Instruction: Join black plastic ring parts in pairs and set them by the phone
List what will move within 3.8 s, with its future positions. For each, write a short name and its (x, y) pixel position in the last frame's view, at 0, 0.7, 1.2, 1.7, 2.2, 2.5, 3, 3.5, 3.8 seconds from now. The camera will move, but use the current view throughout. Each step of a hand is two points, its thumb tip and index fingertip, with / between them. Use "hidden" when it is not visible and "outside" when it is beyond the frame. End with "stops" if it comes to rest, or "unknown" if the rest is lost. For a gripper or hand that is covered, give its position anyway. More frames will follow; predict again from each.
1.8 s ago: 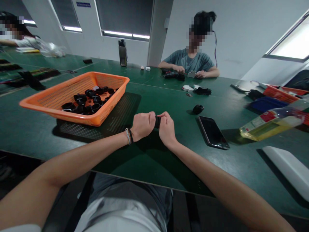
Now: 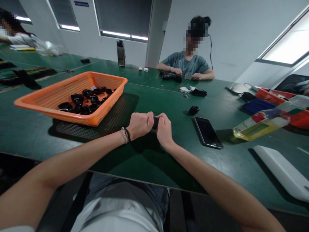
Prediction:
joined pair of black plastic rings: (155, 122) (153, 118) (175, 105) (217, 107) (203, 111) stops
left hand: (152, 115)/(151, 120) (149, 110)/(150, 109) (148, 111)/(150, 111) (151, 113)/(153, 116) (152, 114)/(154, 116) (153, 115)/(155, 116) (155, 118)/(157, 119) (157, 124)/(160, 121) (146, 104)/(140, 100)
right hand: (159, 117)/(156, 122) (147, 123)/(150, 114) (168, 108)/(177, 100) (209, 109)/(224, 104) (200, 114)/(208, 106) (198, 115)/(203, 108) (211, 111)/(215, 105) (164, 115)/(160, 110) (157, 123)/(152, 119)

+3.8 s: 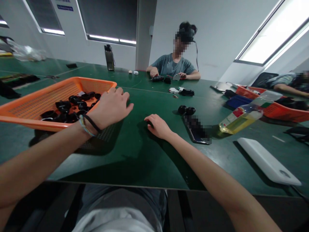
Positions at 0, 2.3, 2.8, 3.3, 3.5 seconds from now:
left hand: (136, 108)/(130, 104) (85, 98)/(79, 101) unknown

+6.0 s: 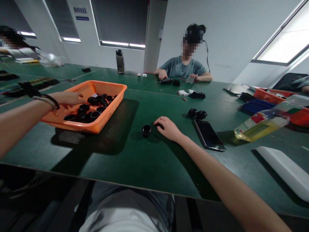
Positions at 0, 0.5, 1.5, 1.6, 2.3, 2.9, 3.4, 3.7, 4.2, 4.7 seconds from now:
black plastic ring part: (146, 131) (146, 131) (160, 122) (160, 122) (161, 121) (157, 122) (158, 127) (158, 128) (157, 126) (156, 124)
black plastic ring part: hidden hidden (142, 123) (143, 123) (146, 122) (145, 122) (147, 126) (147, 126) (148, 125) (149, 122)
right hand: (158, 126)/(154, 126) (150, 126)/(148, 120) (157, 123)/(154, 117) (158, 123)/(155, 117) (159, 122)/(158, 118) (160, 122)/(160, 121) (161, 124)/(160, 122) (161, 125)/(160, 123) (159, 127)/(159, 123) (158, 127)/(158, 122)

